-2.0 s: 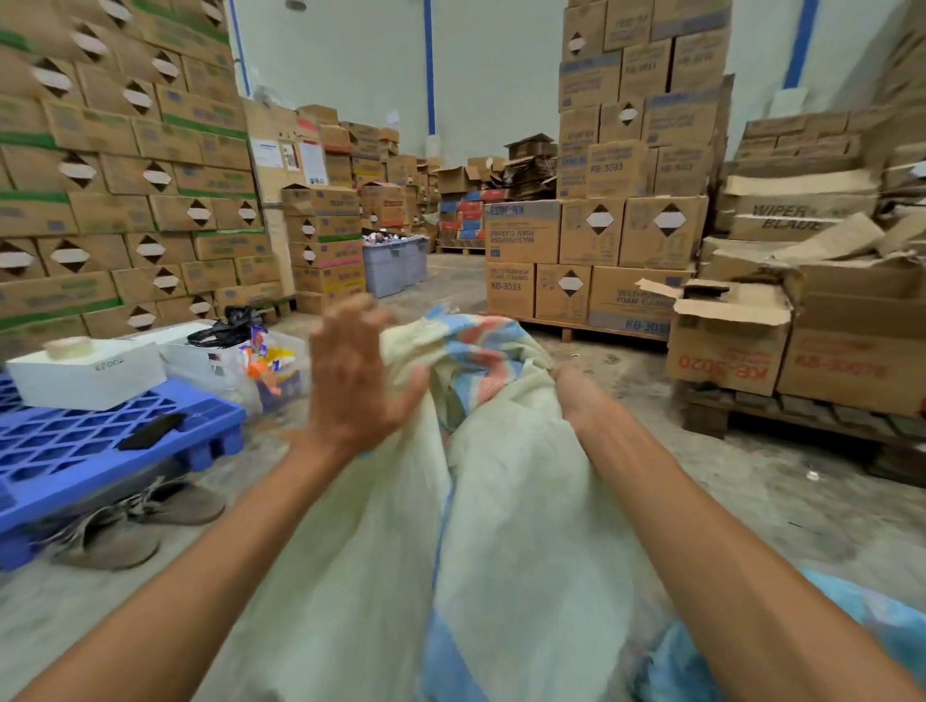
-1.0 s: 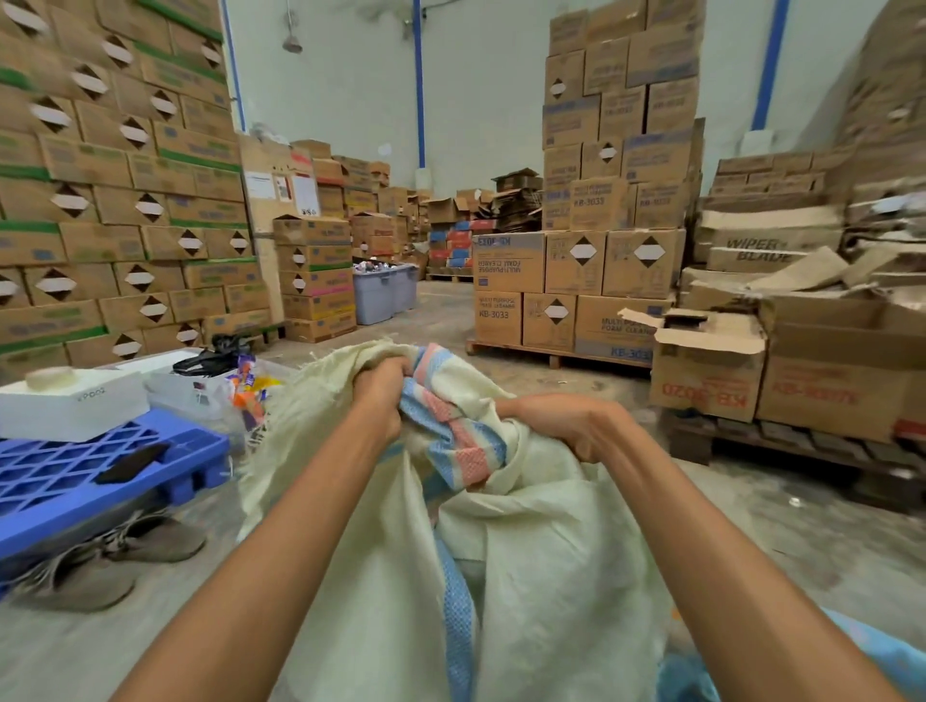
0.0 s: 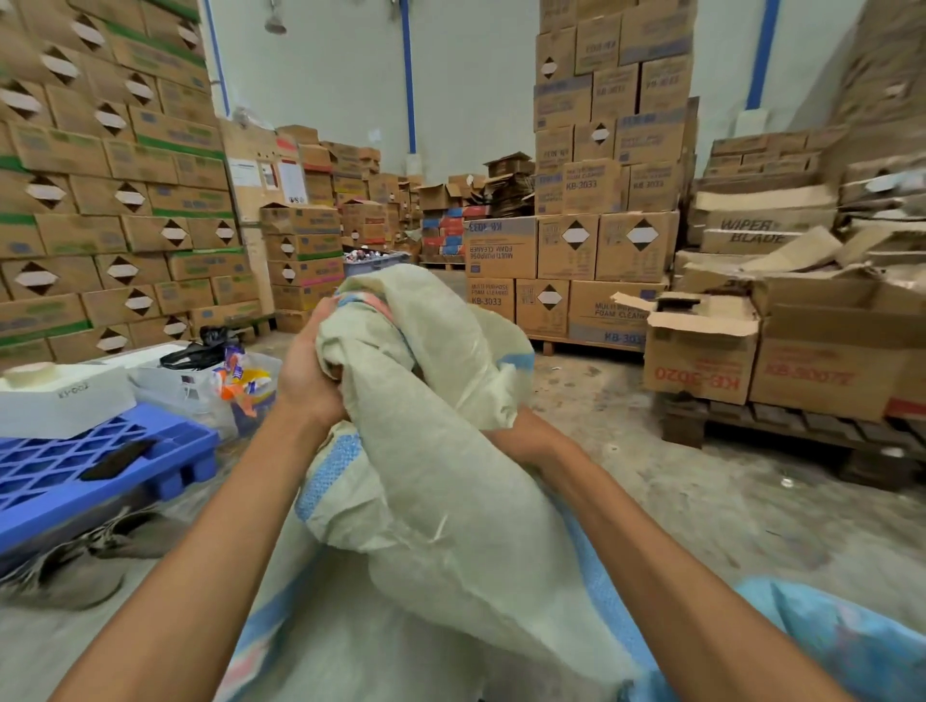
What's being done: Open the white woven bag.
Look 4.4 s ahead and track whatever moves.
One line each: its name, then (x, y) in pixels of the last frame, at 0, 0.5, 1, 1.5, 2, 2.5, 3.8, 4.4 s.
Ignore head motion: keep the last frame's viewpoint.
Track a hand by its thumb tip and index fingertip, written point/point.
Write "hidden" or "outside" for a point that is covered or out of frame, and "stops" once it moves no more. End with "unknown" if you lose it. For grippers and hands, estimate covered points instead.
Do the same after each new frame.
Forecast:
white woven bag with stripes: (434, 478) (425, 555) (440, 531) (451, 493) (436, 516) (439, 507) (456, 546) (438, 516)
left hand: (337, 308)/(381, 309) (340, 475)/(326, 532) (472, 436)/(458, 415) (366, 379)/(383, 367) (322, 432)/(334, 441) (388, 433)/(377, 355) (388, 462)/(373, 375) (395, 335)/(378, 349)
right hand: (452, 434)/(492, 413) (582, 441)/(549, 443) (537, 367)/(508, 391) (477, 372)/(517, 397) (585, 440)/(560, 450) (560, 401)/(536, 403) (540, 381)/(539, 399) (461, 365)/(509, 307)

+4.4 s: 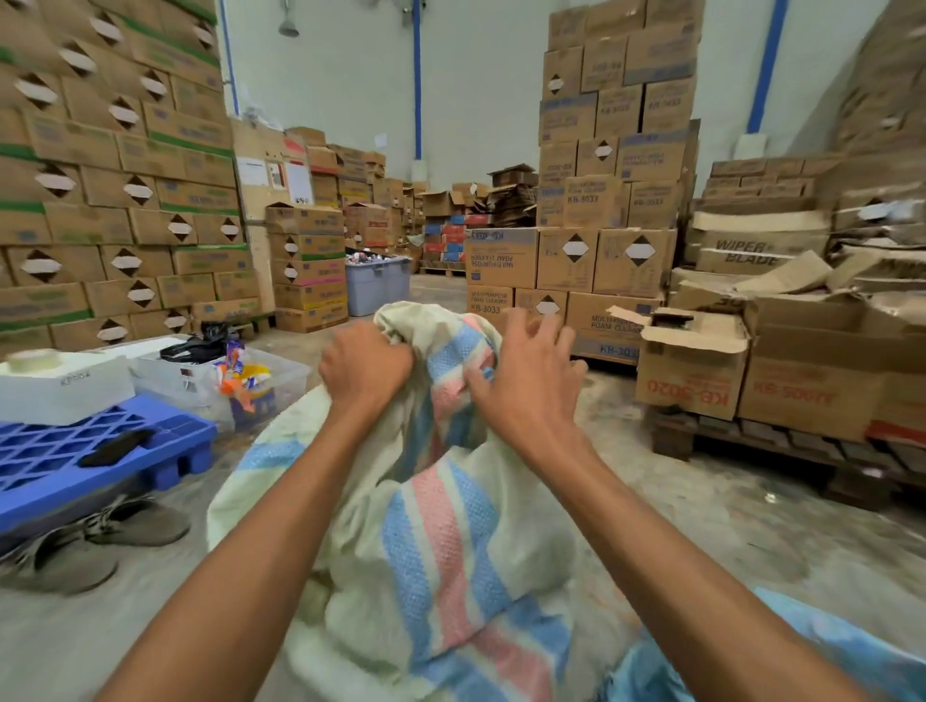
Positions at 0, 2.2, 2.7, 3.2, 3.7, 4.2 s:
white woven bag with stripes: (434, 507) hidden (465, 475) (461, 498) (496, 403) (514, 465)

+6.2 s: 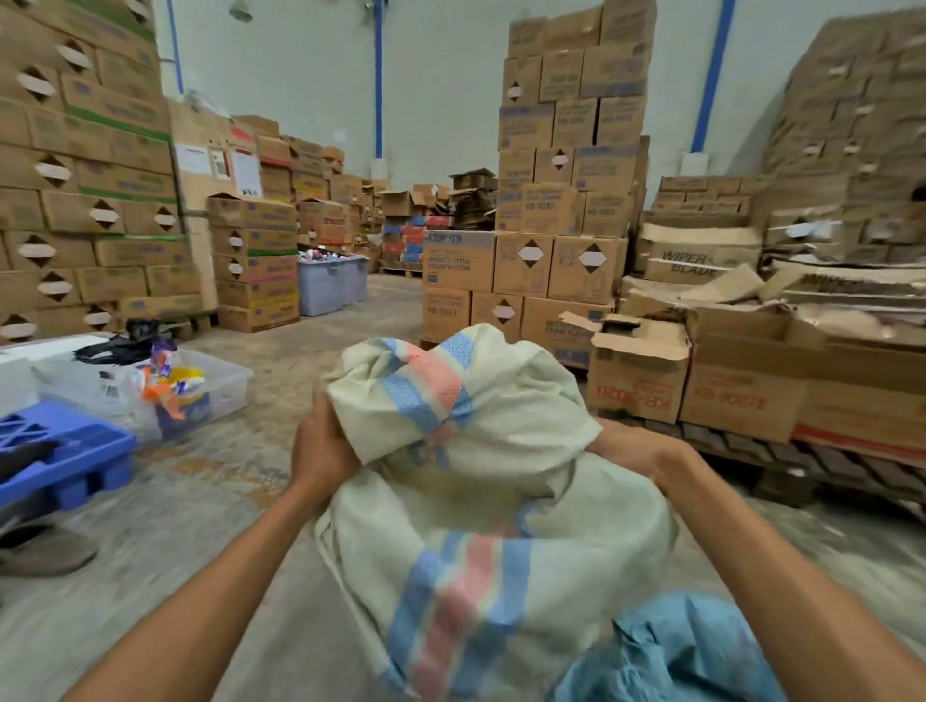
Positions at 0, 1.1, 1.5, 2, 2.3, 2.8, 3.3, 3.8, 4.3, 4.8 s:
white woven bag with stripes: (485, 507) (432, 551) (439, 526) (441, 435) (505, 425) (424, 436) (435, 473) (409, 472) (423, 517) (431, 512)
left hand: (375, 428)/(340, 388) (339, 424)/(335, 427) (332, 429)/(353, 427) (419, 370)/(433, 363) (402, 457)/(394, 475) (281, 326)/(337, 348) (370, 410)/(381, 405) (347, 331)/(374, 335) (276, 469)/(232, 458) (360, 445)/(360, 458)
right hand: (553, 441)/(541, 413) (518, 435)/(500, 427) (536, 452)/(558, 428) (459, 454)/(456, 498) (562, 460)/(551, 460) (544, 385)/(522, 382) (474, 452)/(520, 359) (433, 554)/(431, 556) (585, 505)/(609, 516) (508, 449)/(516, 458)

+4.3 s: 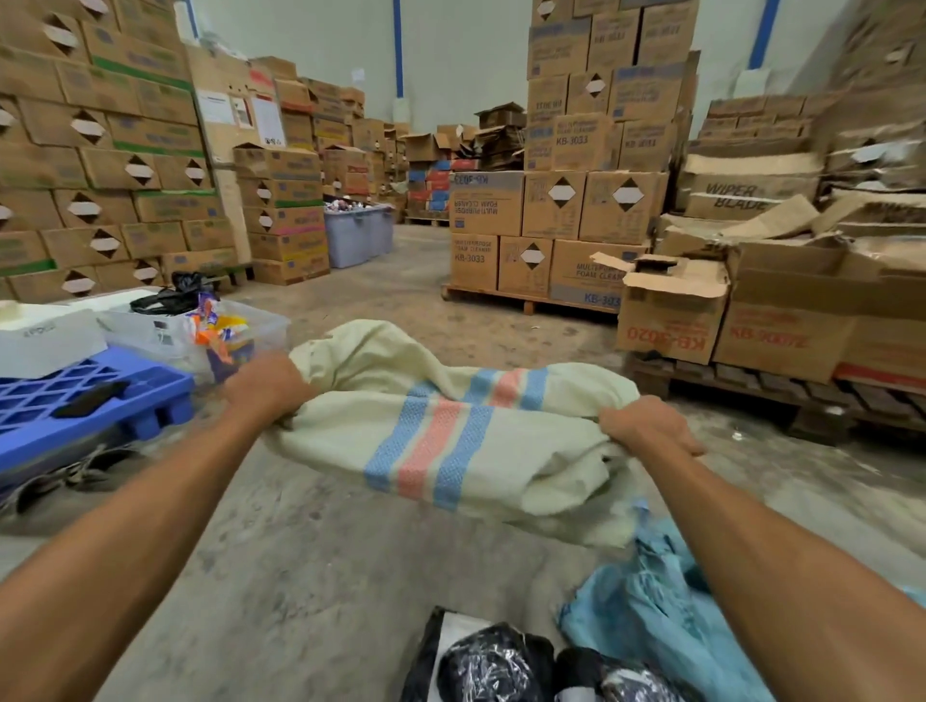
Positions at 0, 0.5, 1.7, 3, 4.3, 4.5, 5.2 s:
white woven bag with stripes: (456, 434) (461, 427) (414, 431) (414, 547) (413, 528) (412, 519) (422, 520)
left hand: (322, 391)/(283, 382) (397, 362)/(397, 379) (269, 380)/(237, 382) (413, 595)/(396, 607) unknown
right hand: (610, 425)/(633, 436) (535, 370)/(543, 380) (566, 414)/(554, 388) (432, 487)/(441, 470) (477, 473)/(484, 465) (486, 477)/(496, 459) (476, 525)/(473, 525)

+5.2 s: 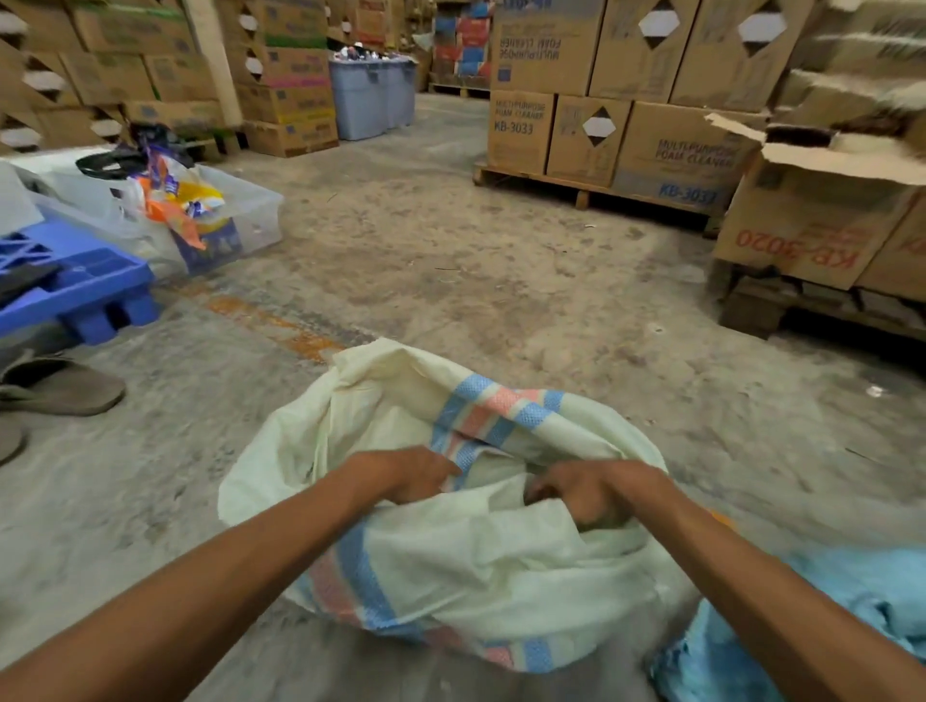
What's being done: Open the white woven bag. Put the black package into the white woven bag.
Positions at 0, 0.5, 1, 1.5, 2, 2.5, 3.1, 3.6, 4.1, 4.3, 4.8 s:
white woven bag with stripes: (456, 514) (435, 512) (445, 558) stops
small round black package: outside outside outside outside (454, 541) (413, 524) (379, 590) stops
small round black package: hidden hidden hidden outside (597, 540) (494, 476) (533, 510) (533, 510) (533, 510) (533, 510) hidden
left hand: (454, 494)/(462, 467) (454, 597)/(473, 554) (581, 598)/(580, 557) outside (453, 613)/(450, 470) (416, 569)/(418, 489) (455, 540)/(466, 458) outside outside outside outside
right hand: (538, 528)/(530, 519) (505, 449)/(504, 419) (671, 528)/(635, 470) outside (571, 569)/(558, 449) (479, 504)/(496, 451) (546, 506)/(522, 446) outside outside outside outside

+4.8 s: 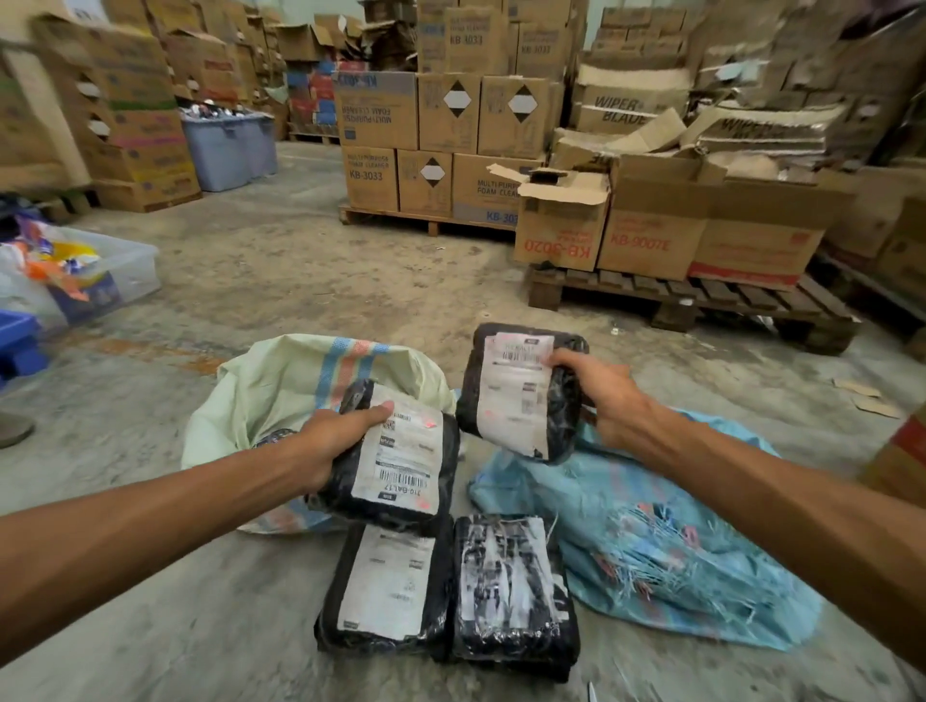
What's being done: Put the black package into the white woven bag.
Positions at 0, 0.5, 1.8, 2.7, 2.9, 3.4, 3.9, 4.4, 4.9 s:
white woven bag with stripes: (297, 405) (297, 405) (322, 408) (315, 429) stops
black package with white label: (391, 456) (303, 418) (269, 420) (269, 420) (269, 420) (269, 420) hidden hidden hidden
black package with white label: (521, 392) (416, 377) (360, 412) (360, 412) (360, 412) (360, 412) (360, 412) hidden hidden
black package with white label: (388, 586) (388, 586) (388, 586) (370, 585) (379, 584) (362, 549) (173, 385) (194, 352) (233, 366)
black package with smudged label: (506, 582) (506, 582) hidden (485, 593) (493, 593) (456, 518) (288, 350) (309, 361) (296, 349)
left hand: (401, 412)/(389, 432) (298, 380)/(293, 403) (272, 427)/(226, 413) (381, 523)/(371, 509) (385, 543)/(377, 566) (384, 507)/(365, 536) (227, 372)/(239, 400) (238, 369)/(235, 390) (257, 376)/(240, 390)
right hand: (539, 361)/(545, 367) (456, 337)/(460, 365) (393, 410)/(409, 361) (511, 540)/(531, 539) (499, 547)/(534, 561) (489, 481)/(524, 517) (393, 390)/(394, 422) (363, 383)/(388, 399) (353, 375)/(393, 360)

